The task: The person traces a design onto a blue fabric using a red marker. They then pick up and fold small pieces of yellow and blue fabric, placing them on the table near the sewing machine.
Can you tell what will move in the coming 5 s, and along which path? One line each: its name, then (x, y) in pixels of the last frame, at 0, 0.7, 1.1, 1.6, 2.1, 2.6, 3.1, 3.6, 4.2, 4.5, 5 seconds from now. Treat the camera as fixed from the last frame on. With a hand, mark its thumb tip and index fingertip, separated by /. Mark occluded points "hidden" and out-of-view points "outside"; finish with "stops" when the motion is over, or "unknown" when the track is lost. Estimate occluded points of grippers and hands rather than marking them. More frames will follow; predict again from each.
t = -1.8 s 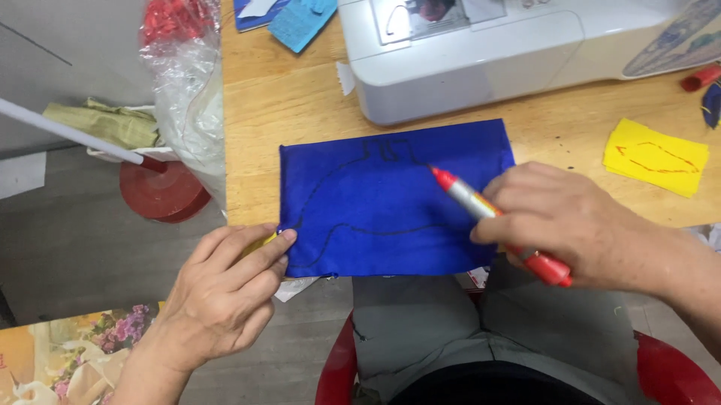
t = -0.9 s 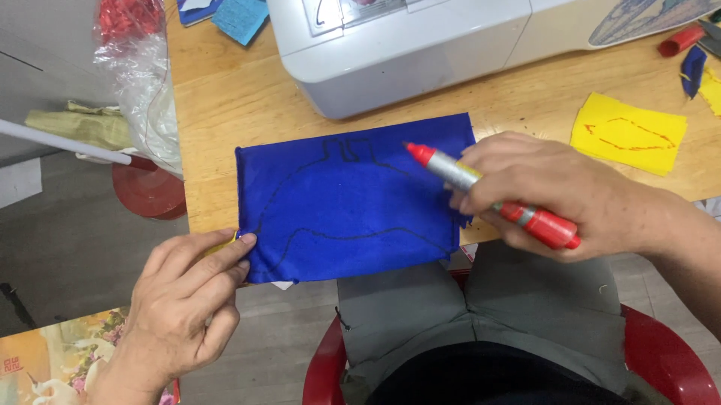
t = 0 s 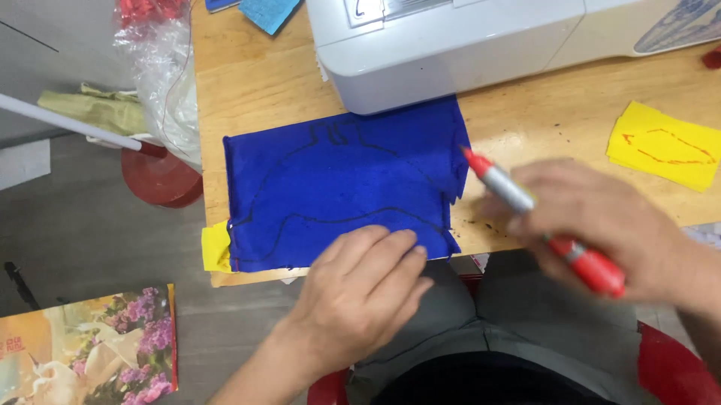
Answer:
red marker: (543, 222) (584, 242) (570, 239) (568, 241) (564, 244) (565, 241) (566, 239) (576, 226) (677, 225) outside outside
red marker cap: (713, 58) (713, 58) (713, 58) (713, 58) (713, 58) (713, 58) (713, 58) (713, 58) (713, 58) (713, 58) outside
left hand: (429, 279)/(422, 255) (451, 262)/(437, 232) (463, 281)/(442, 235) (464, 292)/(444, 235) (463, 294)/(445, 238) (459, 296)/(444, 240) (457, 299)/(440, 241) (458, 307)/(439, 251) (413, 247)/(404, 239) (548, 223)/(539, 220) outside
right hand: (527, 251)/(513, 235) (556, 264)/(537, 221) (523, 249)/(515, 220) (517, 250)/(512, 230) (506, 251)/(504, 233) (510, 249)/(506, 231) (514, 247)/(510, 230) (525, 235)/(522, 219) (649, 239)/(639, 220) outside outside

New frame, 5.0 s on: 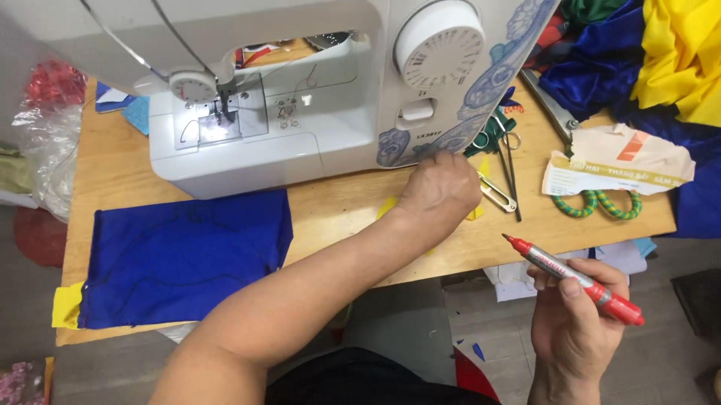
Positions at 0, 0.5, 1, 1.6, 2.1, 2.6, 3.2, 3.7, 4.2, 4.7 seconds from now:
red marker: (575, 280) (554, 272) (536, 275) (507, 296) (541, 162) (523, 156) stops
red marker cap: (448, 186) (469, 207) (466, 247) (450, 284) (532, 132) (529, 122) stops
yellow fabric piece with red outline: (388, 208) (388, 208) (388, 208) (388, 208) (415, 226) (378, 230) (341, 250) (306, 265) (293, 282) (304, 285)
left hand: (447, 176)/(453, 176) (473, 209)/(474, 193) (472, 249)/(481, 249) (444, 264)/(440, 264) (394, 209)/(384, 208) (357, 237)/(357, 222) (263, 249)/(268, 236) (221, 267)/(226, 253) (210, 267)/(211, 256) (278, 271)/(274, 258)
right hand: (568, 282)/(576, 266) (562, 287)/(561, 257) (536, 296)/(546, 268) (511, 309)/(511, 291) (531, 175)/(533, 160) (405, 258)/(403, 250) (353, 257)/(349, 248) (305, 295)/(292, 283) (303, 292)/(292, 279) (326, 300)/(337, 276)

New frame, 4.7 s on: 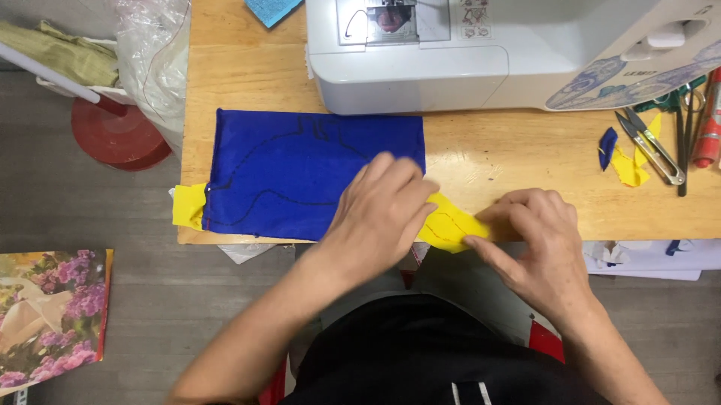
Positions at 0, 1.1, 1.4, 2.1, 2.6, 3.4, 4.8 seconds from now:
yellow fabric piece with red outline: (451, 224) (542, 172) (547, 168) (563, 172) (510, 164) (490, 195) (459, 207)
plain yellow fabric piece: hidden hidden hidden (536, 159) (563, 158) stops
left hand: (432, 204)/(433, 190) (471, 174)/(464, 171) (465, 160)/(466, 160) (503, 160)/(504, 162) (459, 162)/(467, 147) (405, 190)/(405, 190) (393, 255)/(386, 231)
right hand: (468, 243)/(481, 220) (549, 182)/(552, 178) (557, 178)/(561, 174) (565, 177)/(569, 176) (602, 156)/(608, 140) (475, 240)/(476, 226) (475, 244)/(474, 219)

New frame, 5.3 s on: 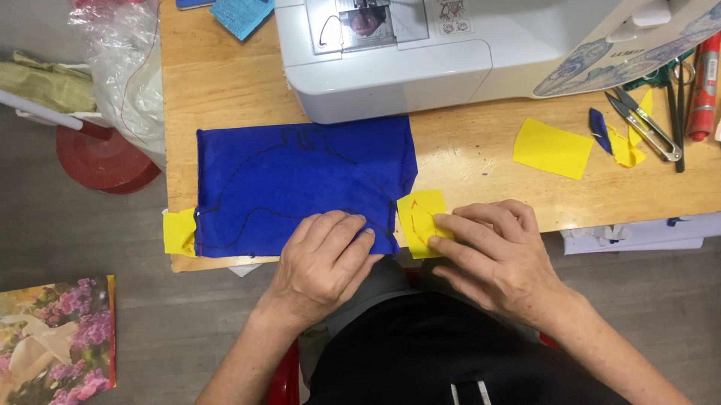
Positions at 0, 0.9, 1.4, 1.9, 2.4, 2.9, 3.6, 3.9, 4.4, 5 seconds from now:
yellow fabric piece with red outline: (424, 224) (405, 224) (399, 228) (408, 224) (408, 223) (413, 223) (415, 219) (413, 219) (411, 220) (416, 217)
left hand: (380, 247)/(368, 235) (367, 218)/(362, 215) (383, 221)/(379, 217) (398, 222)/(392, 218) (394, 221)/(390, 215) (397, 228)/(400, 220) (398, 229)/(405, 221) (394, 221)/(396, 219) (386, 226)/(382, 218) (394, 285)/(400, 274)
right hand: (431, 266)/(434, 241) (394, 276)/(396, 234) (407, 267)/(411, 223) (405, 275)/(418, 221) (405, 274)/(414, 216) (413, 273)/(423, 223) (423, 253)/(434, 216) (421, 250)/(430, 215) (420, 251)/(427, 217) (436, 248)/(440, 225)

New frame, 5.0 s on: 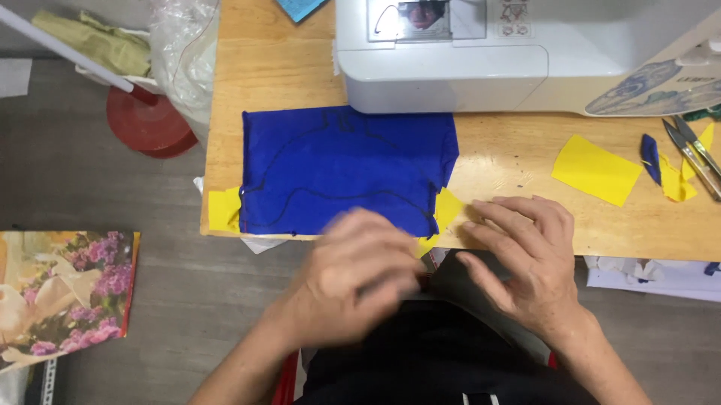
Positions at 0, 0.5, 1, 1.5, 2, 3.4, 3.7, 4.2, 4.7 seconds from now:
yellow fabric piece with red outline: (442, 217) (442, 217) (440, 219) (458, 223) (476, 218) (560, 187) stops
small light blue leaf-shaped template: hidden hidden hidden hidden hidden hidden outside outside (410, 238)
left hand: (412, 277)/(419, 268) outside (403, 282)/(408, 255) (360, 213)/(358, 183) (381, 214)/(389, 195) outside outside outside (384, 242)/(384, 231)
right hand: (458, 251)/(465, 228) (450, 257)/(460, 237) (402, 272)/(409, 256) (481, 254)/(474, 251) (524, 249)/(502, 232) (556, 189)/(557, 169) (555, 192)/(560, 174) (579, 187)/(588, 173) (438, 272)/(439, 247)

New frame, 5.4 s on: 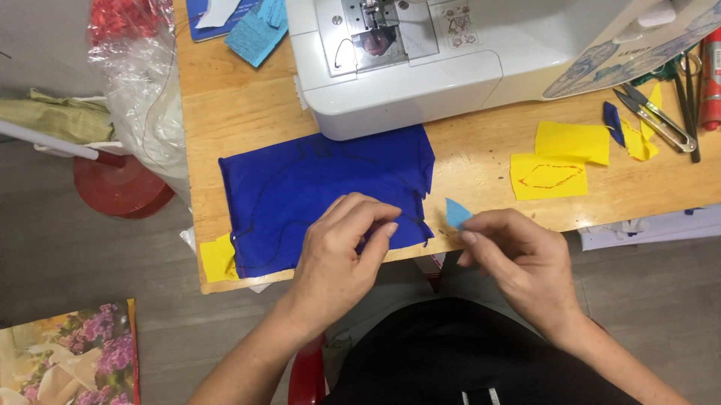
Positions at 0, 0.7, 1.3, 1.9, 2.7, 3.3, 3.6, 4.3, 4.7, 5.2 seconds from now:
small light blue leaf-shaped template: (458, 215) (431, 211) (431, 212) (432, 212) (436, 215) (431, 215) (428, 214) (438, 222) stops
left hand: (391, 224)/(399, 217) (381, 216)/(398, 199) (391, 209)/(405, 192) (395, 212)/(417, 192) (403, 212)/(421, 192) (408, 218)/(426, 199) (408, 206)/(410, 191) (405, 216)/(425, 204) (392, 222)/(426, 204) (384, 221)/(422, 208)
right hand: (467, 240)/(462, 231) (439, 226)/(437, 216) (442, 222)/(448, 219) (438, 224)/(448, 219) (442, 248)/(446, 228) (439, 249)/(437, 218) (433, 250)/(438, 218) (569, 184)/(563, 193) (540, 210)/(544, 205) (543, 216)/(556, 197)

